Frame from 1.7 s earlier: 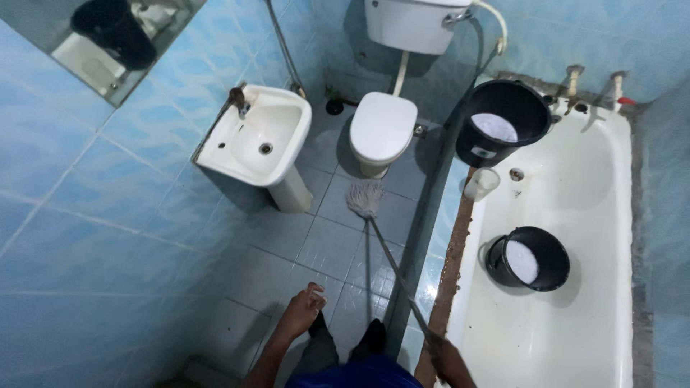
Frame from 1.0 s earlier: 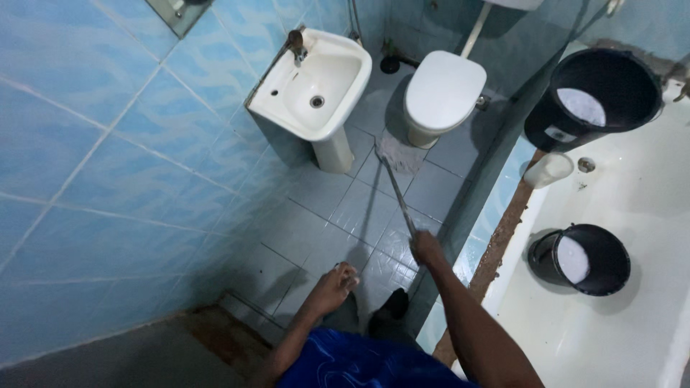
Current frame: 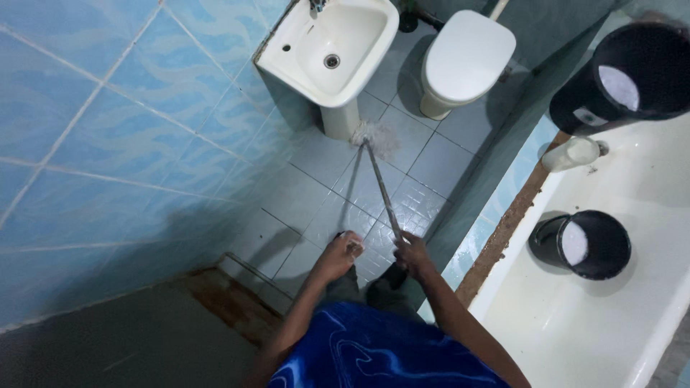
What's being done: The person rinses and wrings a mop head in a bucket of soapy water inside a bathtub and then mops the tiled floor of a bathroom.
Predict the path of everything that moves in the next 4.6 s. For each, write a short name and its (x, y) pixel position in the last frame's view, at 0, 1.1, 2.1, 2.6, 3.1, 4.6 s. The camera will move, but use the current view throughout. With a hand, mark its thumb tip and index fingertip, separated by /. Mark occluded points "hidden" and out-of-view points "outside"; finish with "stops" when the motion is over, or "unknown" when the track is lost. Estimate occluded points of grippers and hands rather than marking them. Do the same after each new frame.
white string mop with metal handle: (368, 145) (303, 155) (336, 199) (285, 192) (416, 255) (321, 235)
left hand: (363, 247)/(360, 241) (344, 244)/(342, 218) (379, 277)/(385, 276) (364, 259)/(362, 257) (445, 302)/(442, 301) (323, 285)/(328, 279)
right hand: (393, 240)/(393, 233) (371, 249)/(373, 235) (370, 305)/(375, 306) (376, 288)/(382, 286) (443, 327)/(443, 315) (265, 269)/(274, 269)

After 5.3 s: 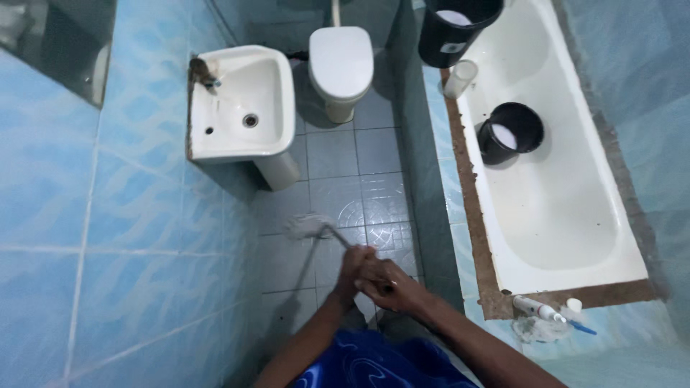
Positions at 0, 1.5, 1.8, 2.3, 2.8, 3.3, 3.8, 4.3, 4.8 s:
white string mop with metal handle: (323, 226) (406, 199) (426, 172) (408, 135) (410, 49) outside outside outside outside
left hand: (375, 262)/(371, 259) (417, 236)/(413, 243) (422, 208)/(421, 206) (429, 140)/(428, 143) (490, 83)/(488, 85) outside outside outside/(481, 0) outside
right hand: (357, 287)/(368, 290) (404, 263)/(405, 260) (407, 205)/(408, 206) (604, 17)/(599, 33) unknown

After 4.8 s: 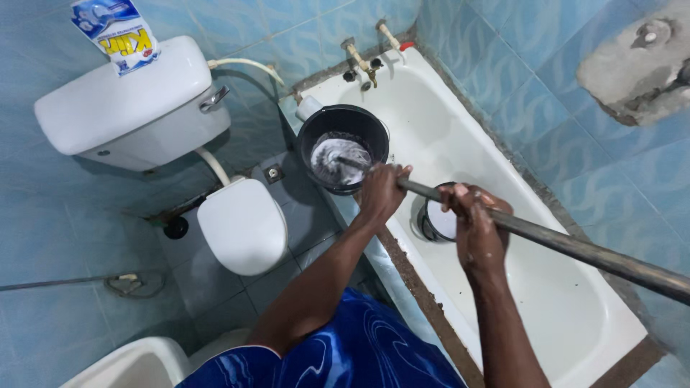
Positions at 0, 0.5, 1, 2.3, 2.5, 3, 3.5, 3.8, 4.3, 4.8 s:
white string mop with metal handle: (343, 161) (339, 147) (334, 130) (337, 145) (342, 131) (345, 133) (356, 127) (352, 131) (353, 139) (348, 166)
left hand: (410, 169)/(398, 185) (403, 165)/(390, 175) (378, 155)/(372, 159) (360, 174)/(362, 164) (327, 150)/(327, 153) (322, 113)/(350, 114) (343, 105)/(353, 104) (334, 105)/(347, 106) (333, 102)/(354, 105) (332, 123)/(355, 136)
right hand: (460, 191)/(451, 207) (424, 167)/(418, 181) (402, 142)/(396, 151) (360, 161)/(368, 167) (359, 154)/(364, 169) (369, 160)/(357, 173) (371, 153)/(360, 164) (365, 142)/(356, 158) (359, 99)/(331, 108) (339, 114)/(339, 120)

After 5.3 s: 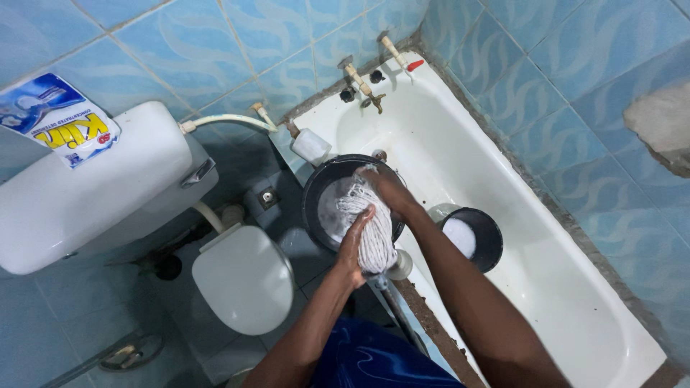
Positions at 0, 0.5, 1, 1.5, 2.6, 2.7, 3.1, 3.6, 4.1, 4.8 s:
white string mop with metal handle: (376, 250) (374, 256) (376, 251) (373, 247) (368, 263) (373, 261) (374, 245) (378, 253) (363, 206) (381, 193)
left hand: (369, 209)/(383, 213) (359, 215)/(394, 230) (370, 212)/(383, 220) (366, 206)/(375, 209) (358, 221)/(388, 230) (366, 216)/(389, 226) (367, 203)/(376, 202) (359, 205)/(368, 200) (352, 185)/(364, 178) (375, 174)/(369, 153)
right hand: (363, 174)/(362, 170) (392, 170)/(362, 169) (365, 173)/(372, 173) (354, 167)/(364, 166) (371, 176)/(364, 171) (363, 177)/(358, 174) (355, 171)/(352, 164) (346, 168)/(351, 148) (368, 264)/(378, 208) (370, 215)/(378, 189)

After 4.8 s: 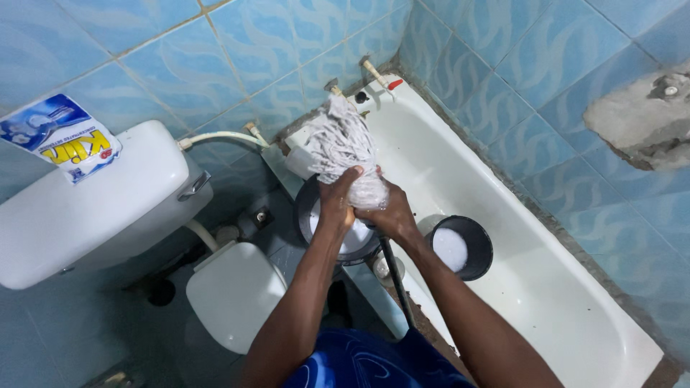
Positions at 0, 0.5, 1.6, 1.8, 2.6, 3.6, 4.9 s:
white string mop with metal handle: (365, 191) (354, 191) (365, 239) (364, 236) (369, 247) (362, 239) outside
left hand: (358, 172)/(353, 154) (348, 171)/(356, 165) (375, 182)/(382, 186) (383, 187)/(384, 183) (369, 205)/(365, 197) (305, 212)/(314, 210) outside
right hand: (357, 211)/(363, 188) (349, 220)/(348, 206) (342, 153)/(347, 154) (344, 156)/(344, 150) (356, 163)/(361, 145) (390, 273)/(388, 257) outside

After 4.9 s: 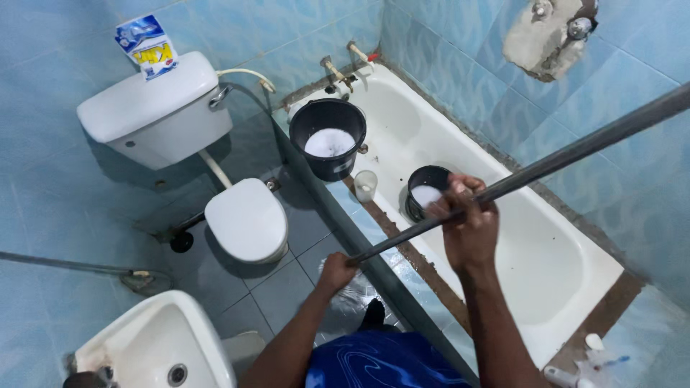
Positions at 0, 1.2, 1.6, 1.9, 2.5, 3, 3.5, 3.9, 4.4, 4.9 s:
white string mop with metal handle: (347, 269) outside outside outside outside outside outside outside (355, 369) outside
left hand: (356, 265)/(351, 266) outside outside outside outside outside outside outside outside outside
right hand: (452, 191)/(456, 183) outside outside outside outside outside outside outside outside outside

